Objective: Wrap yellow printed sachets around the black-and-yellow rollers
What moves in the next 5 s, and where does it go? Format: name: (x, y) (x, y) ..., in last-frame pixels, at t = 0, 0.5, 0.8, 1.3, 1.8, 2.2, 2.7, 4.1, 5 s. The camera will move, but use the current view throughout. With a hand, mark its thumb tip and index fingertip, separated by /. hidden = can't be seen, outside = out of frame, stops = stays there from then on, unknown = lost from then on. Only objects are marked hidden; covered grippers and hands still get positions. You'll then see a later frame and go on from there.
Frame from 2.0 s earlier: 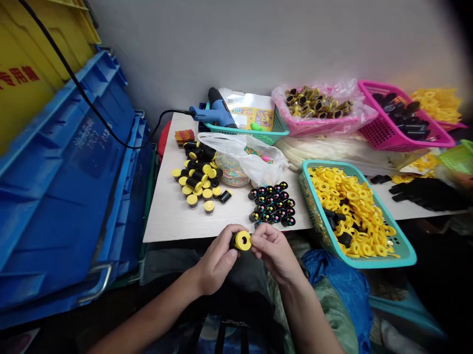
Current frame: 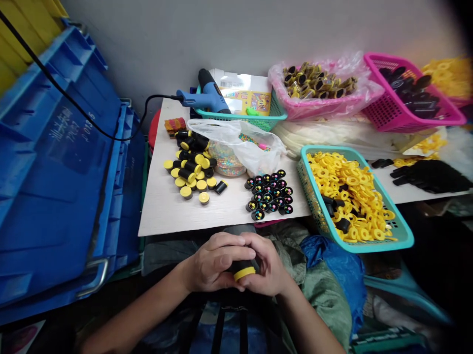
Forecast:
black roller with beads inside: (243, 268) (231, 248) (199, 223) (176, 200) stops
black roller with beads inside: hidden hidden (251, 183) (251, 183) (252, 181) (244, 206) (232, 225) (240, 234) (197, 218)
yellow plastic cap: (245, 272) (233, 248) (200, 222) hidden hidden hidden hidden hidden hidden
yellow plastic cap: hidden hidden hidden hidden (355, 195) (282, 212) (237, 224) (242, 234) (198, 216)
left hand: (243, 292)/(253, 254) (235, 263)/(243, 240) (204, 231)/(201, 222) (184, 208)/(177, 196) (251, 187)/(258, 179) (243, 213)/(247, 200) (233, 233)/(242, 215) (243, 247)/(244, 221) (204, 219)/(205, 210)
right hand: (238, 288)/(233, 247) (230, 250)/(225, 236) (269, 214)/(266, 213) (322, 190)/(325, 192) (349, 191)/(351, 189) (291, 210)/(276, 198) (242, 220)/(243, 199) (244, 228)/(232, 219) (301, 201)/(296, 194)

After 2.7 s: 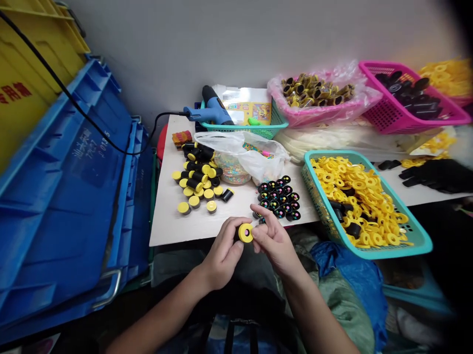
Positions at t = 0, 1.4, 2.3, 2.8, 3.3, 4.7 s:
black roller with beads inside: (241, 233) (249, 242) (206, 227) (201, 209) stops
black roller with beads inside: hidden (260, 213) (260, 213) (260, 213) (257, 217) (250, 253)
yellow plastic cap: (246, 232) (251, 242) (207, 225) hidden hidden hidden
yellow plastic cap: hidden hidden hidden hidden (299, 209) (252, 253)
left hand: (243, 241)/(250, 223) (253, 255)/(253, 229) (213, 228)/(213, 219) (246, 224)/(249, 215) (255, 225)/(260, 212) (254, 261)/(264, 242)
right hand: (251, 228)/(251, 207) (253, 236)/(241, 227) (308, 207)/(302, 199) (336, 198)/(338, 199) (306, 207)/(295, 197) (259, 246)/(240, 241)

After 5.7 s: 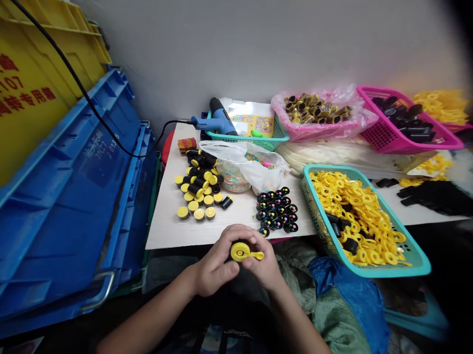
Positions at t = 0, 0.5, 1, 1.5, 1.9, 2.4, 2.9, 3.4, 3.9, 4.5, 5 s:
black roller with beads inside: (239, 248) (239, 266) (244, 260) (228, 237) (225, 205) (220, 210) stops
black roller with beads inside: (264, 231) (264, 231) (264, 231) (264, 231) (264, 231) (262, 232) (243, 239) (239, 244) (239, 244) (244, 251) (243, 247)
yellow plastic cap: (241, 252) (242, 269) (248, 260) (232, 236) hidden hidden hidden hidden hidden hidden hidden
yellow plastic cap: hidden hidden hidden hidden hidden hidden hidden (248, 242) (242, 244) (248, 254) (247, 249)
left hand: (241, 266)/(256, 239) (236, 261)/(255, 258) (240, 260)/(260, 247) (236, 243)/(238, 230) (240, 220)/(241, 210) (263, 237)/(262, 230) (243, 246)/(245, 233) (240, 253)/(250, 238) (242, 249)/(252, 237) (245, 263)/(250, 231) (247, 262)/(249, 227)
right hand: (246, 264)/(239, 243) (271, 276)/(240, 246) (251, 264)/(235, 249) (260, 243)/(260, 224) (331, 221)/(333, 219) (337, 216)/(341, 215) (346, 201)/(346, 204) (254, 244)/(258, 246) (247, 246)/(253, 247) (264, 243)/(240, 241) (250, 245)/(236, 237)

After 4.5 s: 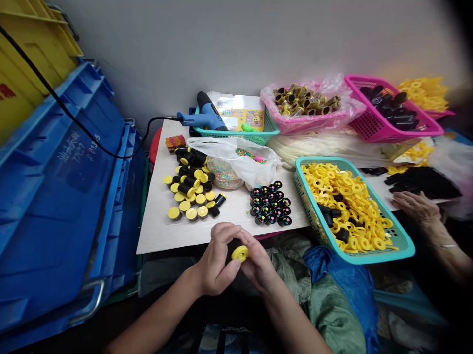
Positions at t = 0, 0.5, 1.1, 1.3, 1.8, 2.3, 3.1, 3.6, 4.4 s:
black roller with beads inside: (236, 251) (236, 246) (236, 249) (217, 232) (207, 218) stops
black roller with beads inside: hidden hidden hidden (256, 211) (256, 211) (258, 210) (232, 235) (230, 237) (234, 248)
yellow plastic cap: (240, 254) (239, 248) (238, 249) (218, 231) hidden hidden hidden hidden hidden
yellow plastic cap: hidden hidden hidden hidden hidden hidden (279, 212) (237, 238) (236, 250)
left hand: (237, 263)/(240, 231) (240, 261)/(240, 225) (239, 257)/(248, 242) (221, 238)/(223, 227) (251, 221)/(253, 211) (257, 214)/(256, 207) (229, 241)/(235, 229) (228, 245)/(235, 230) (239, 260)/(244, 245)
right hand: (256, 242)/(232, 241) (242, 244)/(229, 236) (238, 253)/(229, 239) (297, 223)/(292, 215) (324, 211)/(328, 212) (329, 205)/(328, 204) (277, 224)/(280, 217) (245, 234)/(250, 228) (243, 248)/(229, 240)

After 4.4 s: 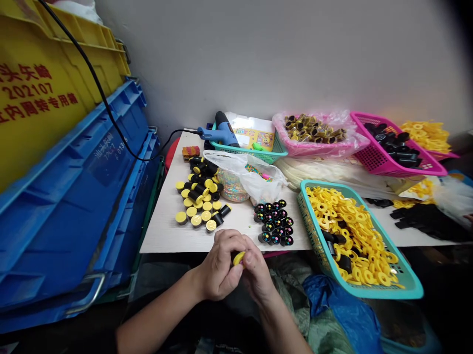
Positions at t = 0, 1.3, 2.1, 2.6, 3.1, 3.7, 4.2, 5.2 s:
black roller with beads inside: (237, 257) (175, 206) (179, 207) stops
black roller with beads inside: hidden (258, 217) (256, 215) (249, 236) (240, 240) (242, 256) (251, 257) (231, 221)
yellow plastic cap: hidden hidden hidden (274, 233) (244, 240) (244, 257) (260, 260) hidden
left hand: (242, 268)/(248, 253) (181, 206)/(179, 200) (261, 221)/(261, 214) (255, 244)/(263, 230) (242, 248)/(253, 233) (248, 268)/(260, 246) (260, 277)/(259, 240) (236, 203)/(239, 198)
right hand: (246, 257)/(232, 248) (322, 227)/(320, 224) (353, 226)/(359, 237) (287, 235)/(281, 237) (250, 239)/(256, 233) (250, 258)/(238, 244) (268, 259)/(240, 247) (324, 227)/(327, 225)

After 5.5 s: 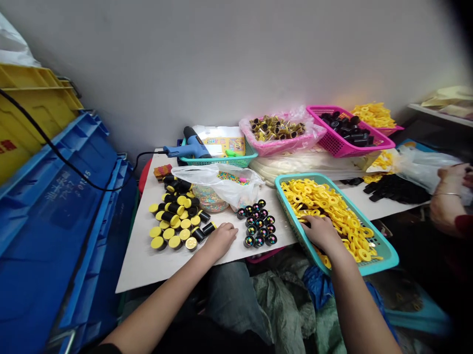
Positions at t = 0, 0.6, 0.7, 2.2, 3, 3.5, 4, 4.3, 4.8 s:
black roller with beads inside: (241, 213) (241, 212) (241, 212) (215, 261) (226, 265) (196, 268) (185, 270) (184, 265) (209, 259)
yellow plastic cap: hidden (310, 211) (314, 207) (215, 261) (227, 264) hidden hidden hidden hidden
left hand: (235, 236)/(238, 240) (243, 214)/(245, 210) (244, 217)/(245, 209) (213, 266)/(222, 244) (231, 280)/(231, 251) (195, 261)/(201, 268) (183, 264)/(190, 268) (182, 259)/(188, 267) (208, 264)/(213, 252)
right hand: (301, 222)/(303, 220) (306, 213)/(309, 220) (309, 209)/(311, 213) (223, 256)/(215, 247) (230, 260)/(215, 252) (223, 219)/(223, 212) (226, 209)/(226, 211) (247, 209)/(248, 210) (236, 215)/(234, 218)

